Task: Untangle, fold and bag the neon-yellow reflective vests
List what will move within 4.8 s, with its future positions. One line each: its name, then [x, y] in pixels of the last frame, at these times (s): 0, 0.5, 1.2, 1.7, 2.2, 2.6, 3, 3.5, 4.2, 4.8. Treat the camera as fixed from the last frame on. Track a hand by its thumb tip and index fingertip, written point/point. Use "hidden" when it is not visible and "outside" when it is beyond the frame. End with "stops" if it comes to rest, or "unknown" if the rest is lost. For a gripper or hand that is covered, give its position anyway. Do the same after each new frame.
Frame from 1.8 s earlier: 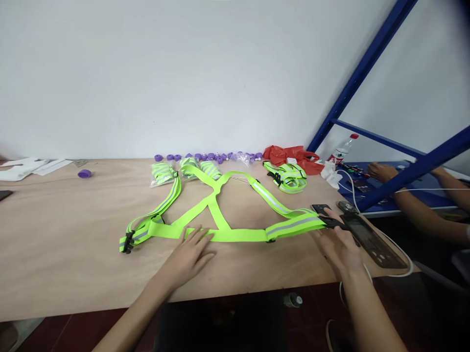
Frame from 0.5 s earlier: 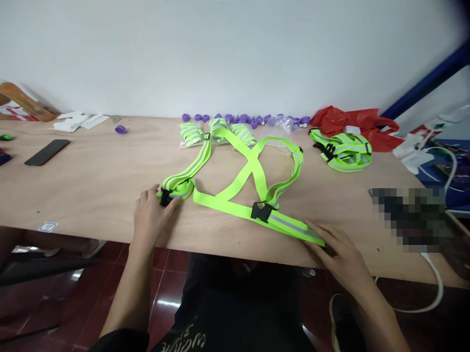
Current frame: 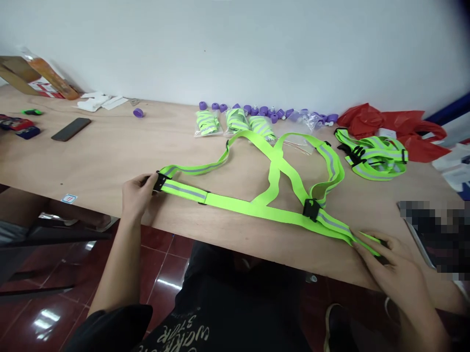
neon-yellow reflective vest: [268, 186] [269, 186] [268, 186] [270, 187] [281, 183] [284, 183] [282, 183] [284, 188] [285, 194] [287, 185]
left hand: [157, 174]/[160, 175] [173, 180]/[169, 179] [170, 165]/[173, 163] [182, 171]/[184, 158] [263, 211]/[266, 192] [265, 210]/[268, 192] [271, 214]/[272, 198] [255, 222]/[263, 188] [230, 204]/[230, 198] [225, 202]/[227, 186]
right hand: [357, 243]/[348, 232] [341, 227]/[345, 210] [309, 213]/[310, 193] [321, 211]/[326, 192] [310, 221]/[312, 202] [308, 223]/[309, 206] [301, 223]/[301, 207] [316, 228]/[322, 205] [370, 242]/[357, 229] unknown

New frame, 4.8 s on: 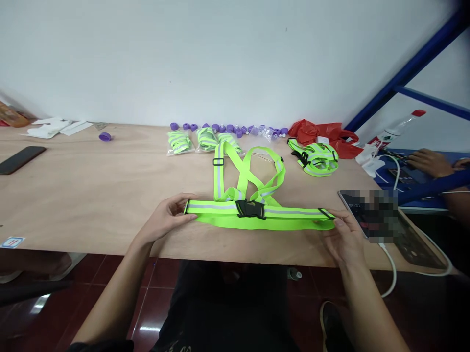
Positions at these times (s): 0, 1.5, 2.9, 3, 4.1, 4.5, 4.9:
neon-yellow reflective vest: [250, 191] [241, 191] [249, 208] [249, 207] [244, 207] [246, 208] [242, 202]
left hand: [197, 215]/[200, 199] [187, 226]/[197, 203] [233, 264]/[243, 233] [234, 264]/[243, 234] [234, 263]/[243, 232] [233, 262]/[243, 233] [208, 244]/[212, 216]

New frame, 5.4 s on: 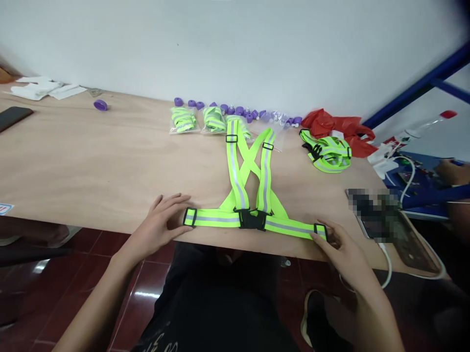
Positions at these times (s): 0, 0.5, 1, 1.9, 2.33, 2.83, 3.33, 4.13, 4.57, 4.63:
neon-yellow reflective vest: [251, 191] [252, 191] [254, 189] [259, 189] [259, 189] [258, 187] [250, 182] [254, 181] [257, 185] [257, 187]
left hand: [195, 226]/[197, 205] [210, 231]/[211, 205] [219, 209]/[207, 197] [285, 231]/[281, 221] [281, 243]/[279, 221] [274, 245]/[273, 228] [257, 245]/[263, 235] [245, 240]/[256, 228] [249, 241]/[252, 228] [249, 246]/[251, 231]
right hand: [315, 232]/[318, 221] [247, 236]/[243, 227] [244, 233]/[240, 225] [320, 238]/[318, 218] [327, 237]/[327, 219] [287, 222]/[291, 200] [229, 227]/[223, 213] [259, 208]/[252, 206] [266, 234]/[261, 217] [265, 239]/[261, 220]

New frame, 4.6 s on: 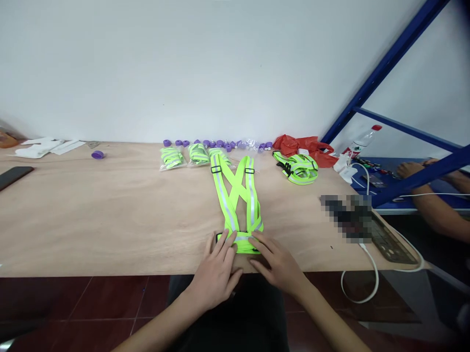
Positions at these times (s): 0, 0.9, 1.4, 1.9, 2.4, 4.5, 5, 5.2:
neon-yellow reflective vest: [239, 208] [247, 226] [247, 227] [245, 233] [244, 220] [234, 233] [242, 242] [242, 231]
left hand: [239, 268]/[239, 252] [239, 234]/[240, 240] [247, 260]/[241, 255] [242, 260]/[242, 254] [243, 244]/[242, 242] unknown
right hand: [253, 257]/[246, 239] [261, 241]/[254, 235] [256, 267]/[255, 251] [256, 271]/[251, 257] [259, 243]/[254, 238] [245, 252]/[245, 233] [253, 252]/[252, 244] [255, 222]/[253, 218]

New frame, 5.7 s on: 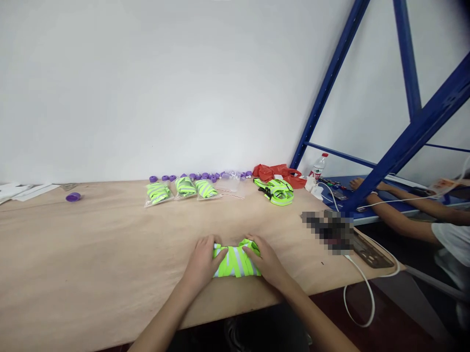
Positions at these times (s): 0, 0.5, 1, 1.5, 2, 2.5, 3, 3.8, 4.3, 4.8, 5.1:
neon-yellow reflective vest: [236, 261] [239, 268] [234, 268] [232, 272] [237, 270] [236, 271] [229, 265] [234, 270] [231, 263] [303, 233] [319, 243]
left hand: [224, 247]/[222, 246] [235, 278]/[236, 249] [217, 278]/[230, 257] [227, 257]/[230, 264] [229, 246]/[230, 250] [227, 257]/[237, 246] [221, 250]/[222, 234] [231, 235]/[235, 235] [225, 227]/[227, 228] [235, 187]/[234, 184] [230, 183]/[228, 179]
right hand: [245, 245]/[244, 240] [247, 253]/[240, 250] [235, 266]/[233, 253] [228, 283]/[222, 255] [233, 290]/[225, 263] [229, 300]/[223, 260] [228, 285]/[217, 257] [223, 291]/[218, 269] [228, 275]/[220, 260] [315, 219]/[294, 215] [341, 232]/[312, 219]

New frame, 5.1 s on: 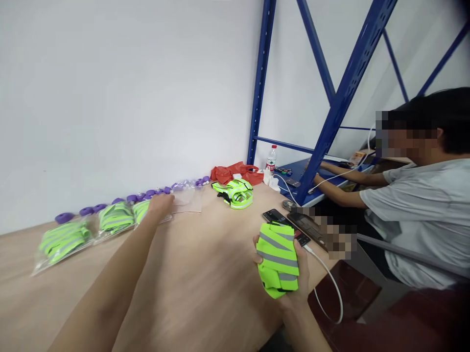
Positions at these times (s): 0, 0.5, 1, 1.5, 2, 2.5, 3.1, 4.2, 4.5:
neon-yellow reflective vest: [278, 259] [278, 274] [243, 306] [228, 303] [221, 319] [217, 351] outside outside outside
clear plastic bag: [187, 198] [193, 198] [193, 225] [194, 263] [183, 273] [176, 308] [171, 332] [141, 334] [153, 321]
left hand: [179, 199]/[176, 193] [176, 199]/[185, 197] unknown
right hand: [296, 238]/[266, 228] [293, 254]/[263, 241] [237, 310]/[236, 289] [225, 308]/[216, 287] [217, 321]/[210, 302] outside/[204, 342] outside outside outside/[219, 342]

